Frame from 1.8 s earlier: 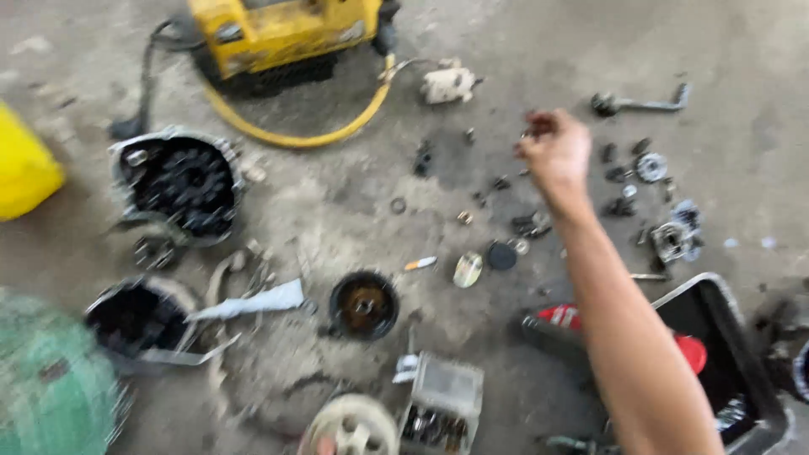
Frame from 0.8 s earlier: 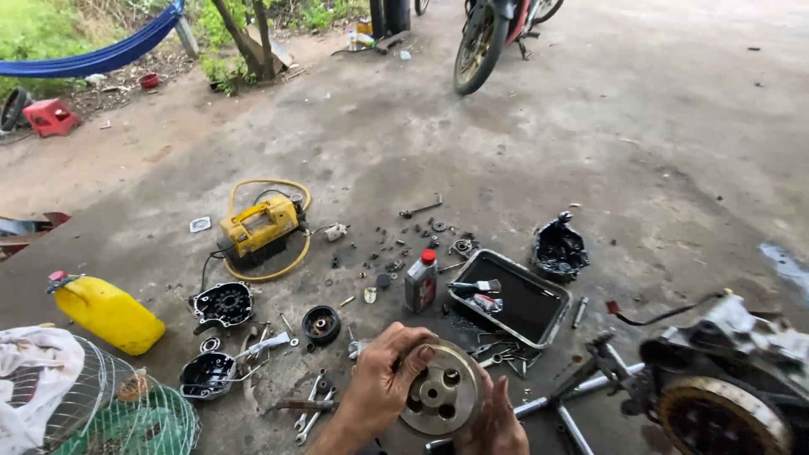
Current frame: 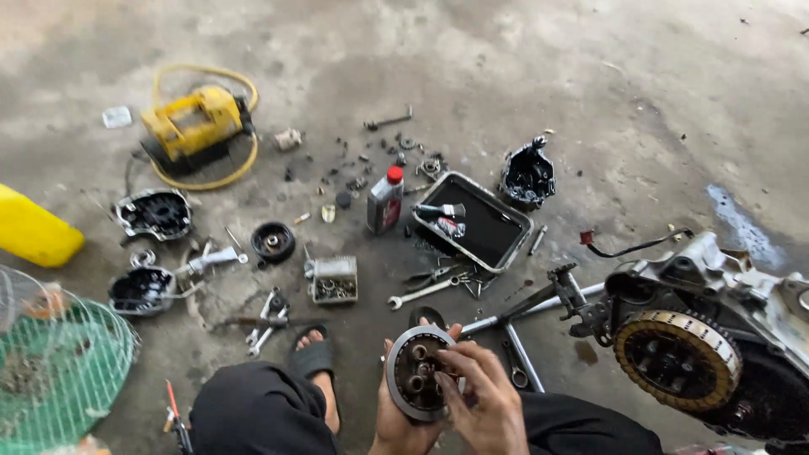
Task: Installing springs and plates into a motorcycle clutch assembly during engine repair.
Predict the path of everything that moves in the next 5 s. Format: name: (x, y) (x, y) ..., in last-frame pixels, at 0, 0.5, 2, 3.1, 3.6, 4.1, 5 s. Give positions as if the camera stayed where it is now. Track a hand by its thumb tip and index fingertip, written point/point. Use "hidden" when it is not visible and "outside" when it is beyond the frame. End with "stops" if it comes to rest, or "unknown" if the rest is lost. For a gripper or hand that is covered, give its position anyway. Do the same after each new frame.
small metal clutch push pin: hidden (447, 373) (483, 384) (499, 362) hidden hidden (499, 348)
left hand: (385, 344)/(445, 325) (383, 357)/(435, 333) (365, 373)/(419, 345) (406, 361)/(411, 342) unknown
right hand: (443, 382)/(440, 356) (457, 393)/(455, 375) (505, 390)/(501, 384) (512, 377)/(505, 356) unknown

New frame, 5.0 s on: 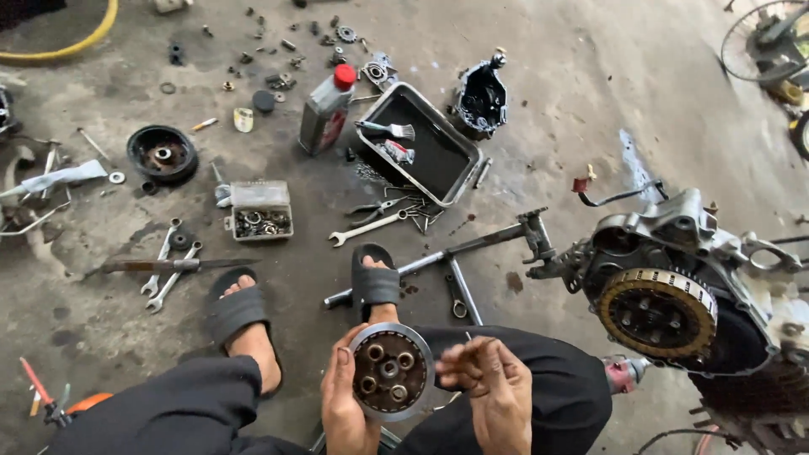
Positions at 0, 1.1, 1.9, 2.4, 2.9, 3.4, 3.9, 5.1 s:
round metal clutch pressure plate: (389, 370) (372, 368) (582, 418) outside outside outside outside (582, 454)
left hand: (341, 351)/(365, 328) (332, 352)/(346, 325) (414, 336)/(428, 352) (475, 396)/(470, 383) outside/(514, 445) outside outside outside
right hand: (491, 346)/(468, 345) (480, 353)/(461, 336) outside/(587, 427) outside outside outside outside outside

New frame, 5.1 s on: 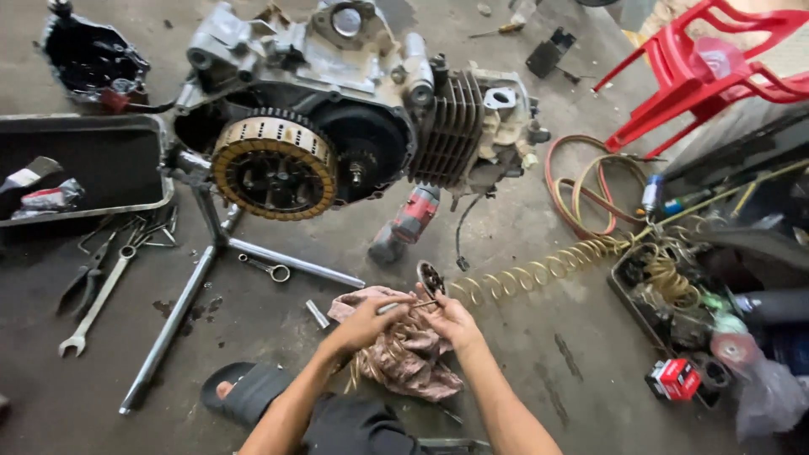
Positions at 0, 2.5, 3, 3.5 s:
round metal clutch pressure plate: (431, 281) hidden hidden outside
right hand: (438, 297)/(436, 291) (312, 370)/(309, 373) unknown

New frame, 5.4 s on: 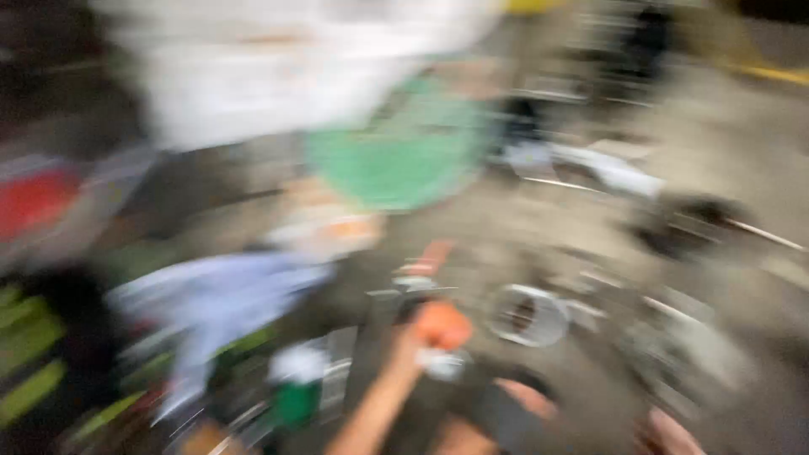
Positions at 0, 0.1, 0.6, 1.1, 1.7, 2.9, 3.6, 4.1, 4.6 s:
round metal clutch pressure plate: (527, 315) (527, 315) (527, 315) (527, 315) (527, 315) (452, 283) hidden hidden hidden
orange oil squirt can: (436, 322) (407, 357) outside outside (400, 348) (344, 293) (344, 293) hidden hidden
left hand: (441, 334)/(447, 335) (418, 355)/(423, 341) outside outside (450, 367)/(444, 328) (410, 300)/(405, 292) outside/(568, 442) outside outside
right hand: (642, 424)/(640, 441) (631, 422)/(625, 420) outside outside outside (442, 307)/(441, 302) outside unknown

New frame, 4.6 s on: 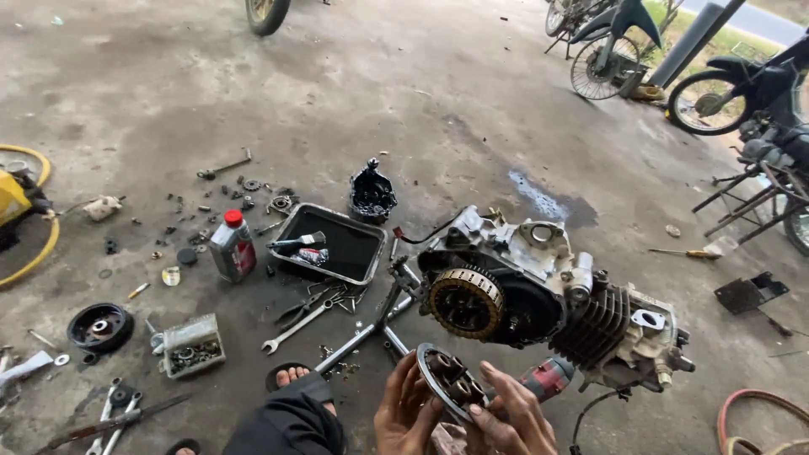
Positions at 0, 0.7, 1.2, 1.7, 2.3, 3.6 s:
round metal clutch pressure plate: (453, 383) (433, 348) (427, 354) (425, 333) (403, 315) (447, 282)
left hand: (443, 404)/(415, 356) (470, 388)/(445, 351) (462, 386)/(445, 357) (460, 370)/(439, 338) (439, 365)/(417, 339) (451, 347)/(430, 319)
right hand: (466, 418)/(474, 412) (493, 398)/(504, 383) (487, 404)/(495, 387) (496, 374)/(506, 338) (457, 344)/(481, 284) (468, 342)/(475, 282)

